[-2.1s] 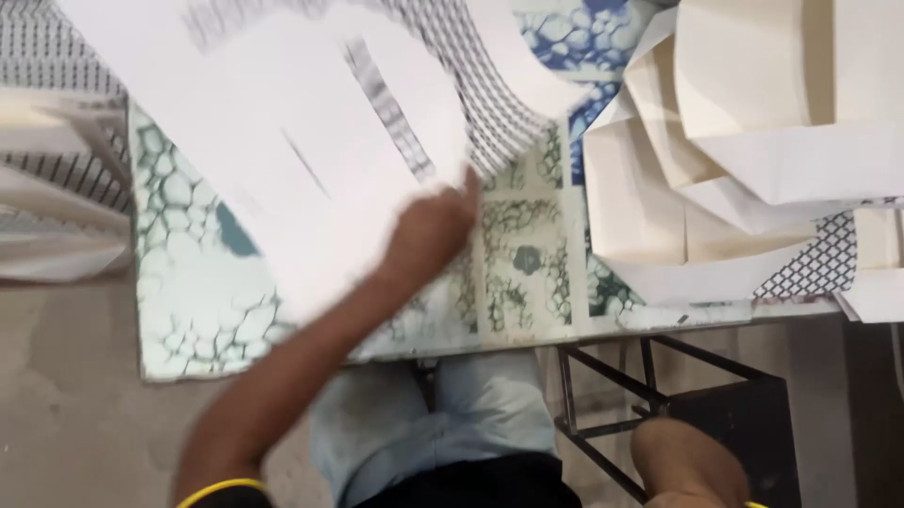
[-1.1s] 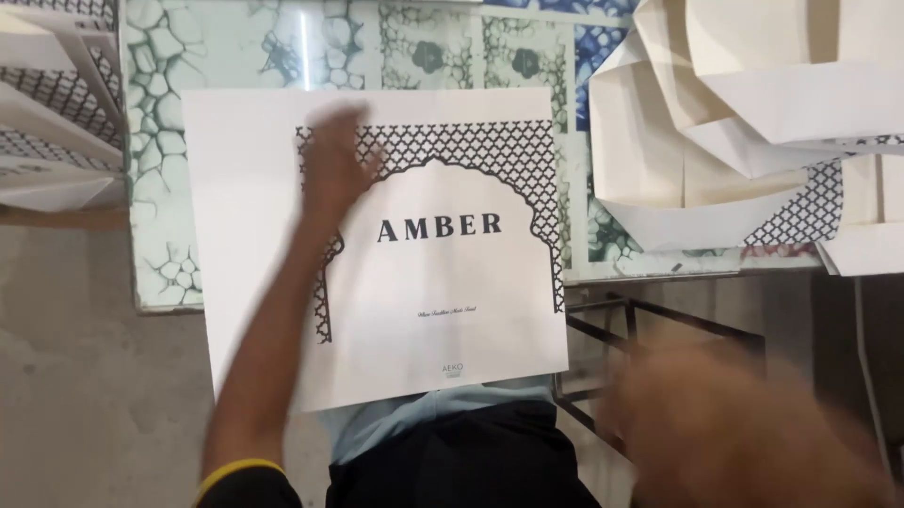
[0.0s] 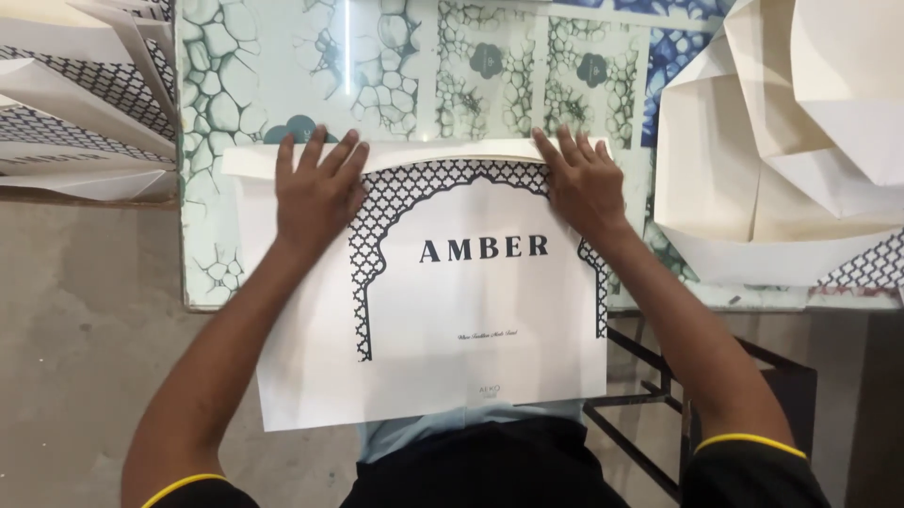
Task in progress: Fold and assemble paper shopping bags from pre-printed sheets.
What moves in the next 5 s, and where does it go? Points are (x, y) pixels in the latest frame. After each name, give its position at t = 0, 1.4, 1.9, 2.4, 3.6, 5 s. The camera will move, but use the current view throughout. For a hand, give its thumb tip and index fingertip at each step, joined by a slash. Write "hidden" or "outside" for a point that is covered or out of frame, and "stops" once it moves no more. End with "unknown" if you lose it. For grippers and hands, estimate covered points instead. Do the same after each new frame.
white AMBER paper bag with black lattice print: (424, 279) (422, 268) (558, 239) (654, 235) (470, 247) (618, 264)
left hand: (360, 176)/(369, 145) (412, 153)/(418, 125) (513, 58)/(468, 46) (400, 249)/(454, 130) (483, 379)/(500, 351) (672, 250)/(633, 165)
right hand: (558, 151)/(541, 127) (566, 119)/(572, 116) (748, 196)/(868, 128) (680, 311)/(706, 306) (534, 420)/(534, 299) (627, 317)/(760, 199)

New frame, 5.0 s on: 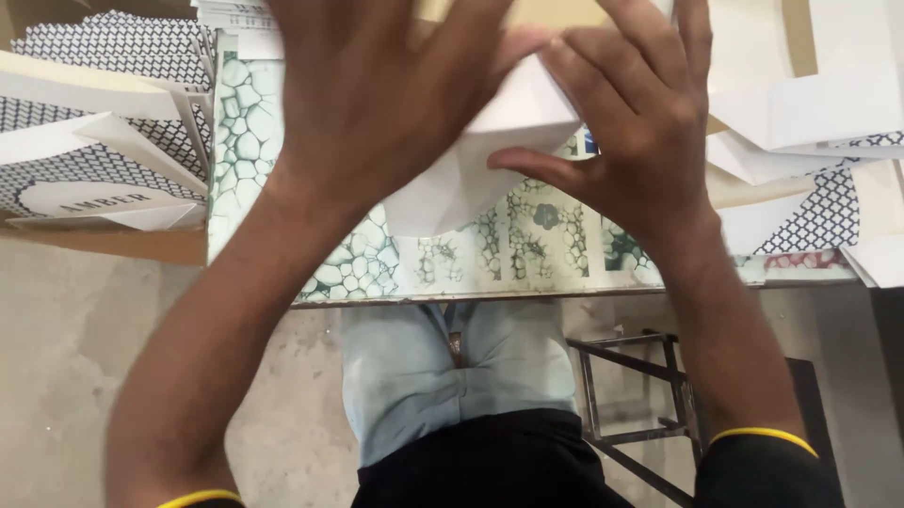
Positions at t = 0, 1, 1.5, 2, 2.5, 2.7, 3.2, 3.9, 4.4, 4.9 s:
white AMBER paper bag with black lattice print: (487, 106) (619, 118) (696, 165) (604, 129) (570, 96) (534, 76) (461, 158) (580, 157) (512, 158) (429, 146)
left hand: (506, 80)/(462, 20) (666, 285)/(627, 230) (651, 209)/(682, 109) (695, 267)/(617, 239) unknown
right hand: (515, 163)/(557, 56) (605, 283)/(648, 218) (711, 273)/(727, 271) (754, 198)/(782, 179) (752, 129)/(798, 76) (597, 131)/(662, 30) (534, 140)/(579, 47) (649, 305)/(671, 241) (605, 250)/(608, 165) unknown

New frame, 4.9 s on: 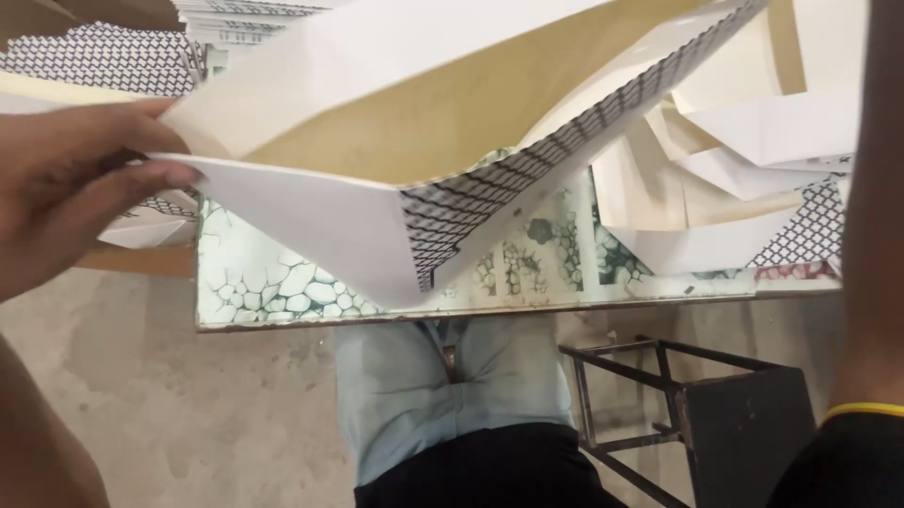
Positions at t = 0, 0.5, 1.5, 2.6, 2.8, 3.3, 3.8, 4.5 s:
white AMBER paper bag with black lattice print: (438, 155) (480, 149) (436, 243) (432, 246) (434, 245) (448, 256) (448, 246) (471, 252)
left hand: (179, 174)/(192, 159) (295, 159)/(255, 127) (305, 106)/(292, 111) (340, 145)/(300, 97) (339, 145)/(295, 104) (371, 275)/(327, 230) (402, 273)/(290, 231) (348, 231)/(317, 204)

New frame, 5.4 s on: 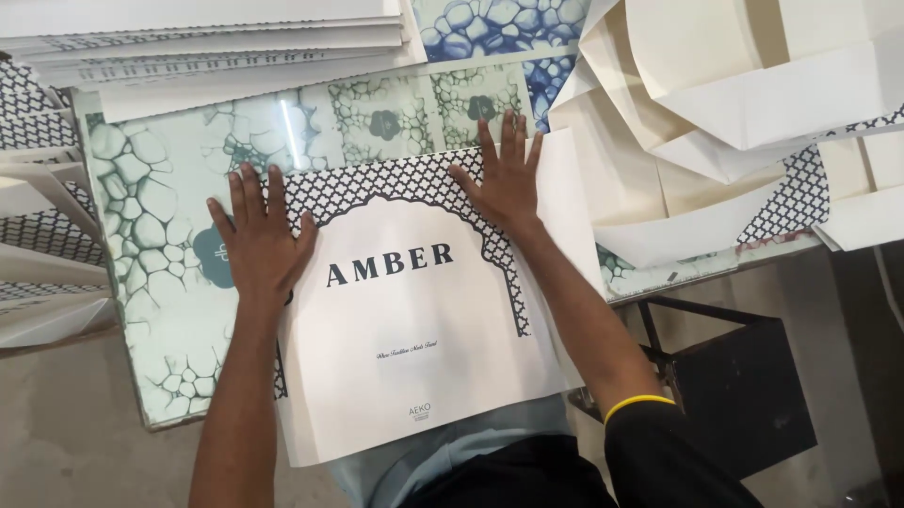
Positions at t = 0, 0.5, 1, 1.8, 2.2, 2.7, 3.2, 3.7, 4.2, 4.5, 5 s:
white AMBER paper bag with black lattice print: (424, 294) (437, 309) (401, 315) (400, 311) (396, 306) (426, 277) (404, 269) (412, 270) (410, 274) (404, 267) (519, 288)
left hand: (307, 212)/(271, 167) (290, 214)/(259, 187) (207, 205)/(199, 232) (275, 283)/(212, 259) (272, 347)/(237, 325) (299, 296)/(295, 286) (314, 273)/(291, 241) (323, 201)/(285, 153) (327, 228)/(296, 189) (385, 416)/(352, 365) (290, 440)/(289, 419)
right hand: (451, 168)/(484, 114) (543, 136)/(548, 122) (524, 135)/(515, 144) (462, 226)/(512, 170) (497, 269)/(548, 215) (530, 245)/(539, 242) (484, 220)/(493, 175) (425, 183)/(440, 126) (422, 184)/(439, 128) (424, 178)/(439, 127) (734, 132)/(752, 63)

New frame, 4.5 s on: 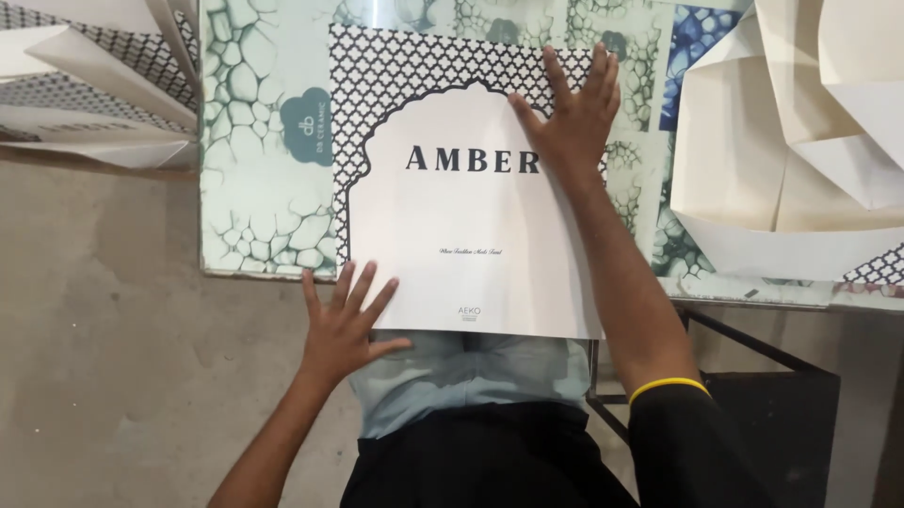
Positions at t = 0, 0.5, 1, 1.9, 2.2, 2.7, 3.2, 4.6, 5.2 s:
white AMBER paper bag with black lattice print: (466, 186) (617, 212) (516, 152) (497, 147) (502, 157) (496, 173) (490, 171) (513, 157) (513, 160)
left hand: (405, 328)/(388, 267) (324, 304)/(333, 277) (382, 243)/(350, 216) (442, 240)/(356, 183) (406, 226)/(338, 162) (381, 260)/(322, 216) (394, 276)/(372, 244) (412, 84)/(436, 67) (450, 208)/(442, 177)
right hand: (512, 99)/(548, 44) outside (500, 150)/(534, 87) (486, 100)/(493, 50) (481, 142)/(501, 59) (474, 209)/(489, 101) (467, 254)/(472, 142) (470, 168)/(488, 60) (451, 252)/(468, 140)

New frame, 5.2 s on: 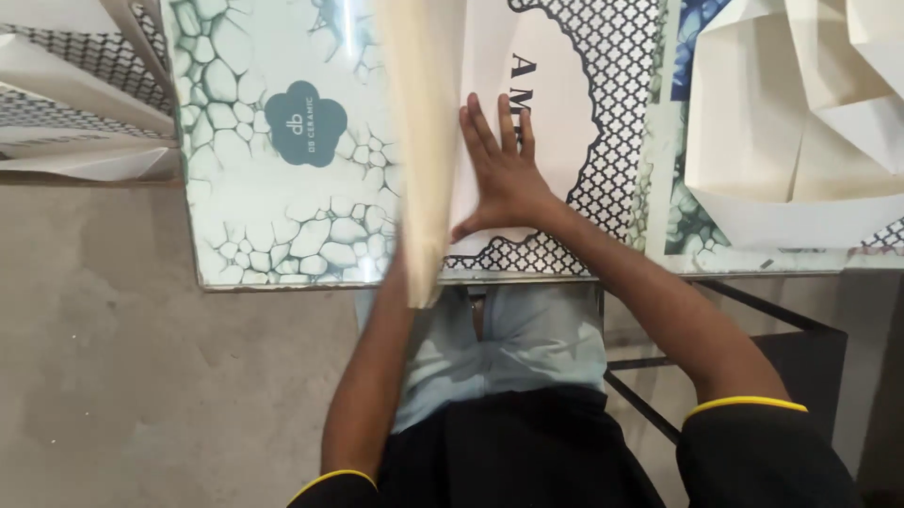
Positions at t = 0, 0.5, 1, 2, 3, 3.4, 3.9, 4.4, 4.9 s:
white AMBER paper bag with black lattice print: (516, 141) (515, 150) (515, 148) (543, 142) (555, 177) (572, 228) (550, 235) (530, 237) (515, 234)
left hand: (451, 198)/(440, 163) (449, 80)/(451, 51) (494, 23)/outside (524, 178)/(491, 127) (471, 273)/(478, 200) (415, 82)/(402, 38) (446, 140)/(497, 40) (458, 113)/(476, 50) (412, 83)/(412, 65)
right hand: (454, 243)/(467, 122) (459, 250)/(468, 146) (466, 162)/(476, 94) (562, 45)/(534, 44) (531, 36)/outside (512, 104)/(486, 95) (496, 100)/(493, 85) (484, 116)/(498, 98) (462, 86)/(487, 65)

